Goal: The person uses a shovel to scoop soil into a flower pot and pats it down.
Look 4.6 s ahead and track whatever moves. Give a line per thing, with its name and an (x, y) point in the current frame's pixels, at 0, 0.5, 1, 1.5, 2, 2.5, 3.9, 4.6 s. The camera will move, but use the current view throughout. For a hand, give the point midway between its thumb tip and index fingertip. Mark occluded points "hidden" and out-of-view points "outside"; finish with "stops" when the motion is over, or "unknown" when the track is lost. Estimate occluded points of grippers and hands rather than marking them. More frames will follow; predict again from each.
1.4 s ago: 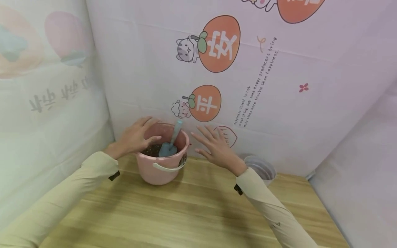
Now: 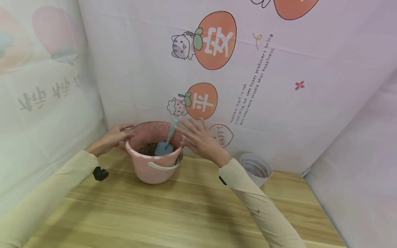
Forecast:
pink plastic bucket: (154, 154) (154, 154) (155, 153) (160, 154) (167, 156) (174, 157) (186, 158) (188, 158)
small blue shovel: (167, 143) (167, 143) (167, 143) (172, 144) (177, 147) (185, 150) (198, 145) (196, 147)
right hand: (185, 135) (179, 135) (180, 134) (180, 136) (187, 140) (193, 145) (209, 137) (206, 141)

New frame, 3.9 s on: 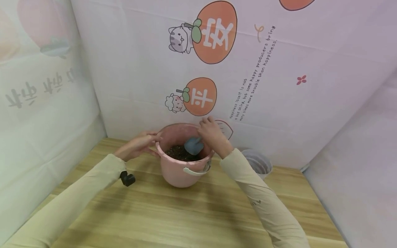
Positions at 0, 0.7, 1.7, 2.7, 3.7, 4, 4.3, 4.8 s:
small blue shovel: (197, 143) (195, 145) (195, 149) hidden (195, 145) (199, 143) (201, 140) (205, 137)
right hand: (208, 134) (205, 138) (204, 146) unknown

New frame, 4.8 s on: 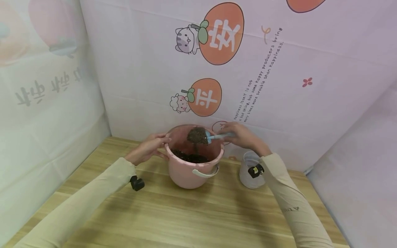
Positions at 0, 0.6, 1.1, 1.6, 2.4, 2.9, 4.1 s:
small blue shovel: (210, 138) (215, 136) (221, 135) (226, 133) (245, 132) (257, 137) (274, 156)
right hand: (225, 138) (230, 136) (235, 136) (240, 135) (259, 134) (272, 139) (289, 157)

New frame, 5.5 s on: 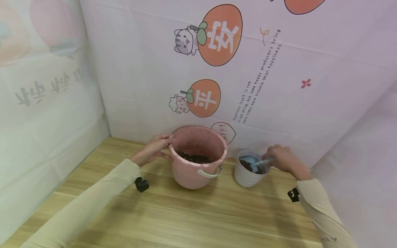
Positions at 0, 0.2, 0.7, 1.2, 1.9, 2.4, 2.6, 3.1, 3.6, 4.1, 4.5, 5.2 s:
small blue shovel: (256, 164) (256, 163) (260, 159) (259, 156) (262, 150) (258, 142) (255, 139) (242, 132) (228, 132) (218, 135) (208, 142) (204, 152)
right hand: (269, 164) (269, 163) (276, 156) (276, 154) (281, 148) (278, 142) (275, 139) (262, 132) (246, 131) (236, 131) (221, 136) (212, 142)

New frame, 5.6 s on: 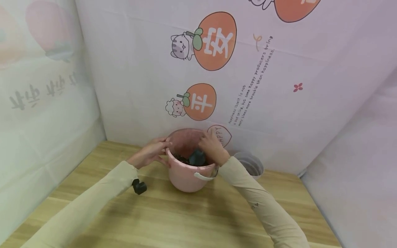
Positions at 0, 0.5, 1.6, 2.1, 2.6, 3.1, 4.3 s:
right hand: (208, 145) (207, 150) (204, 155) (206, 154) (205, 156) (204, 158) (209, 151)

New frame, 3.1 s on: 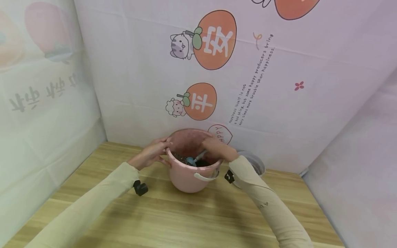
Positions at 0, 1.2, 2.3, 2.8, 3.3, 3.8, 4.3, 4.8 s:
small blue shovel: (195, 160) (197, 152) (202, 144) (207, 142) (216, 140) (229, 141) (240, 141) (250, 149)
right hand: (205, 158) (209, 150) (215, 144) (221, 142) (229, 141) (241, 143) (253, 143) (263, 150)

